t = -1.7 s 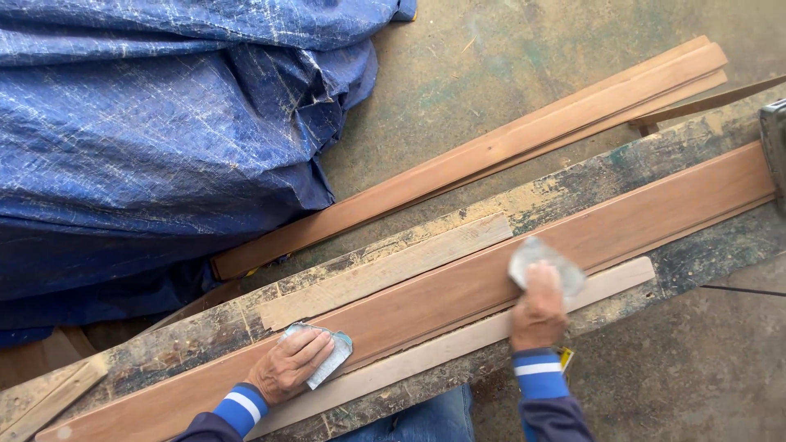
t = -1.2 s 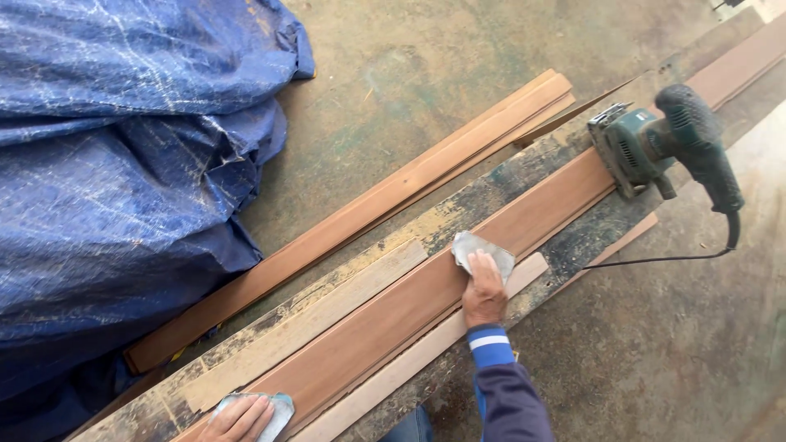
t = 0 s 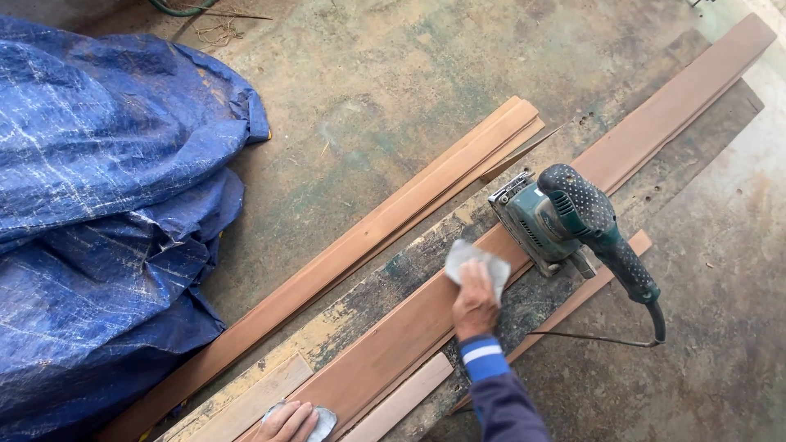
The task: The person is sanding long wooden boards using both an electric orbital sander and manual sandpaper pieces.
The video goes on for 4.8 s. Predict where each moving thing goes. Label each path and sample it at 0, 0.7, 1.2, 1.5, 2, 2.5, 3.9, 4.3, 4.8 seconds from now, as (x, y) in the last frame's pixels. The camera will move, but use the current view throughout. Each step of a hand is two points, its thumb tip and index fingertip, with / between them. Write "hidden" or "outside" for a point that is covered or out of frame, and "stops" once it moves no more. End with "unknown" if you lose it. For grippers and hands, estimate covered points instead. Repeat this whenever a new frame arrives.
flat grey sandpaper sheet: (476, 268) (393, 360) (416, 375) (531, 293) (368, 392) (410, 423) stops
folded blue-grey sandpaper piece: (308, 421) (312, 428) outside outside (284, 418) (385, 420) (456, 422) stops
left hand: (294, 422)/(311, 412) (307, 428)/(314, 403) outside/(318, 416) outside/(311, 421) (270, 400)/(277, 379) (366, 426)/(357, 371) (688, 273)/(662, 247) (733, 181)/(708, 156) (693, 122)/(664, 123)
right hand: (459, 282)/(458, 268) (392, 365)/(389, 349) (422, 381)/(419, 379) (514, 309)/(513, 309) (357, 409)/(357, 395) outside outside outside outside

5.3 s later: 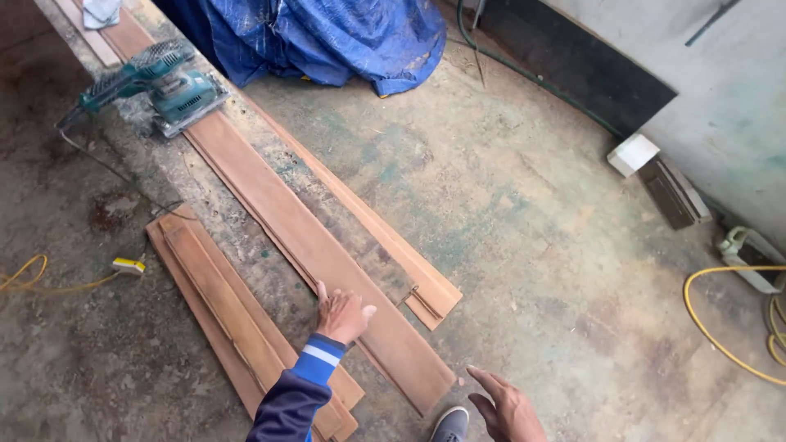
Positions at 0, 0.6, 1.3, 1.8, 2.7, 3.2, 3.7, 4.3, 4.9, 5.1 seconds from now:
teal electric orbital sander: (169, 86) (169, 86) (169, 86) (169, 86) (145, 111) (141, 116) (133, 109) (131, 108) (179, 134) (201, 150)
left hand: (379, 311)/(362, 292) (394, 289)/(362, 277) (355, 335)/(345, 338) (392, 288)/(386, 305) (165, 102)/(128, 108) (131, 113)/(122, 130) (111, 120)/(139, 135) (108, 135)/(136, 148) (165, 166)/(187, 178) (186, 186)/(208, 196)
right hand: (474, 398)/(472, 367) (549, 237)/(534, 227) (338, 75)/(320, 70) (121, 75)/(101, 96) (147, 105)/(141, 126) (161, 102)/(153, 112) (160, 103)/(148, 113) (159, 116)/(148, 129) (202, 145)/(192, 159) (219, 162)/(210, 177)

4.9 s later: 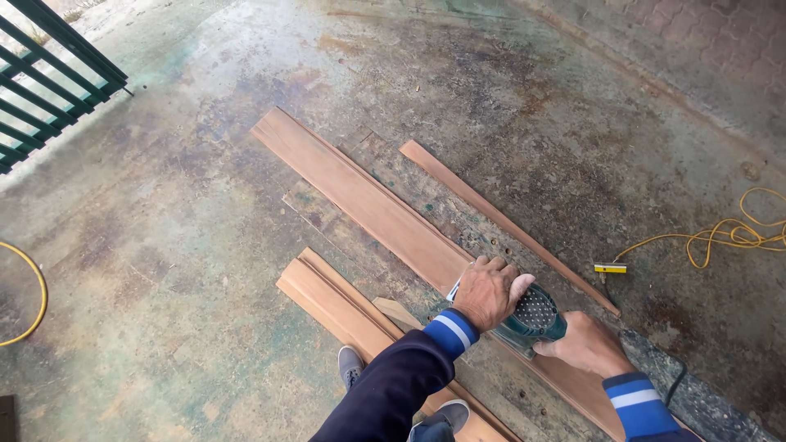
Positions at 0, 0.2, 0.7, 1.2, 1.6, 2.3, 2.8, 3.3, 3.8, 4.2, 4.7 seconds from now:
teal electric orbital sander: (522, 312) (487, 292) (430, 252) (390, 216) (375, 204) (513, 286) (643, 380) (642, 391) (568, 346) (487, 294) (428, 229)
left hand: (531, 278)/(514, 283) (492, 255)/(477, 262) (424, 211)/(417, 220) (378, 176)/(377, 177) (359, 159)/(358, 154) (507, 244)/(504, 237) (643, 340)/(632, 321) (643, 359)/(630, 337) (561, 310)/(551, 292) (474, 257)/(471, 243) (410, 184)/(412, 180)
right hand: (538, 352)/(547, 336) (504, 329)/(512, 313) (442, 284)/(454, 270) (399, 247)/(414, 234) (381, 230)/(400, 223) (528, 322)/(537, 309) (661, 426)/(674, 417) (660, 438)/(674, 427) (582, 385)/(595, 376) (498, 331)/(511, 322) (444, 259)/(458, 255)

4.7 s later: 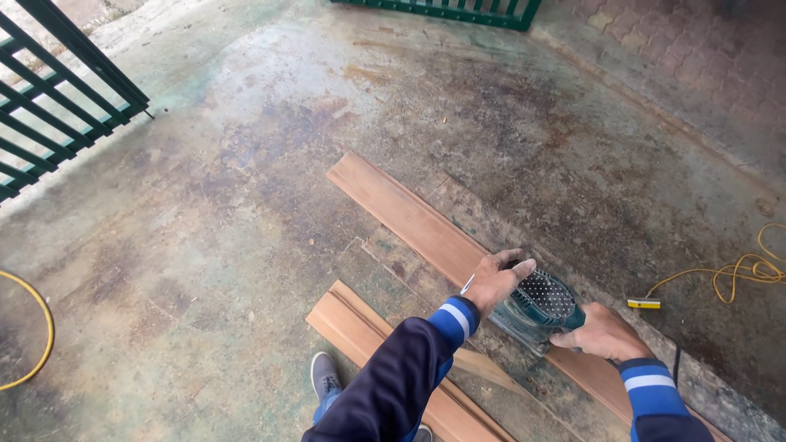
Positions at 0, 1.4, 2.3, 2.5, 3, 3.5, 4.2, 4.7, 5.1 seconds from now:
teal electric orbital sander: (534, 304) (438, 188) (562, 299) (564, 305) (529, 287) (453, 219) (396, 172) (480, 239) (516, 276)
left hand: (533, 264)/(521, 252) (426, 144)/(429, 144) (561, 254)/(555, 247) (563, 262)/(557, 256) (522, 242)/(521, 236) (441, 174)/(443, 173) (384, 128)/(389, 130) (469, 193)/(472, 193) (510, 229)/(510, 228)
right hand: (556, 340)/(567, 334) (459, 223)/(474, 217) (576, 341)/(587, 333) (577, 347)/(588, 340) (545, 327)/(553, 317) (471, 254)/(476, 242) (412, 203)/(421, 194) (497, 278)/(508, 270) (534, 319)/(544, 311)

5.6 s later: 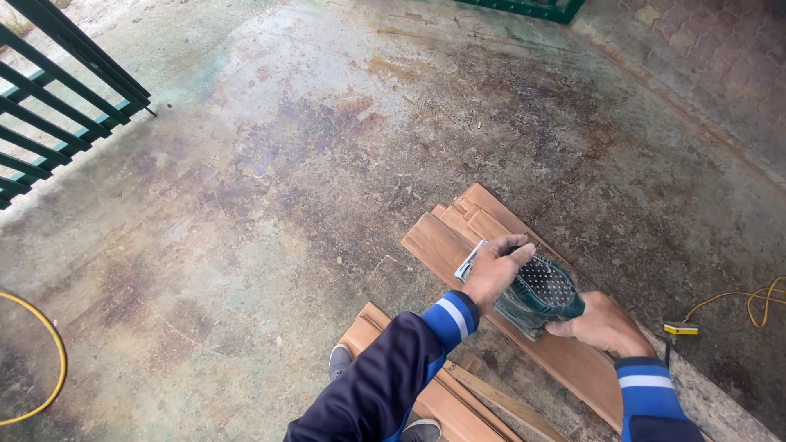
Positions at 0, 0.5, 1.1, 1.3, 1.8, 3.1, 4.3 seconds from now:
teal electric orbital sander: (533, 291) (453, 220) (541, 287) (593, 331) (605, 354) (558, 289) (726, 424)
left hand: (531, 249)/(530, 243) (446, 174)/(448, 171) (541, 244)/(536, 239) (602, 290)/(595, 283) (619, 318)/(611, 310) (558, 244)/(558, 240) (731, 378)/(730, 370)
right hand: (551, 331)/(558, 318) (470, 256)/(483, 250) (558, 329)/(564, 316) (609, 375)/(617, 363) (619, 398)/(628, 386) (574, 334)/(584, 316) outside

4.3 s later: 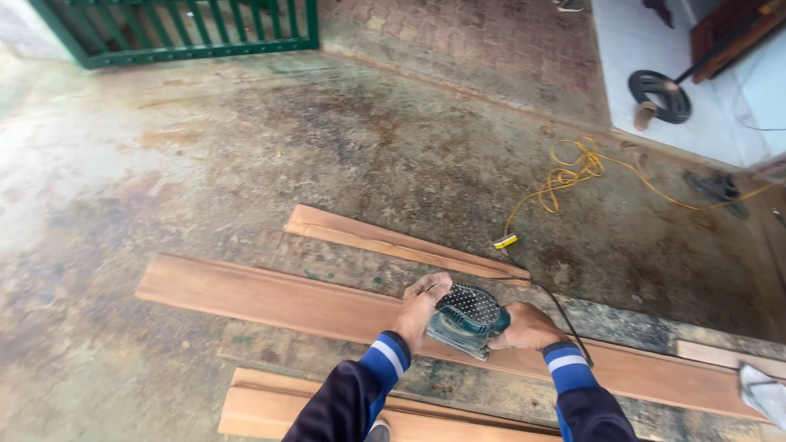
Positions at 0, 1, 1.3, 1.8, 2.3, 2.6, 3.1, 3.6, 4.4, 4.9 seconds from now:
teal electric orbital sander: (464, 317) (316, 303) (371, 321) (549, 345) (587, 337) (551, 348) (505, 356) (591, 352) (465, 324) (437, 332)
left hand: (442, 285)/(446, 277) (281, 273)/(292, 265) (343, 289)/(350, 280) (533, 317)/(527, 308) (583, 314)/(568, 305) (539, 321)/(522, 308) (503, 336)/(477, 312) (609, 365)/(563, 322) (463, 304)/(435, 284) (428, 302)/(404, 288)
right hand: (491, 346)/(495, 331) (350, 336)/(367, 318) (404, 352)/(422, 333) (580, 375)/(578, 356) (618, 366)/(619, 351) (583, 376)/(588, 362) (539, 385)/(537, 364) (619, 387)/(622, 368) (498, 347)/(495, 327) (470, 352)/(474, 336)

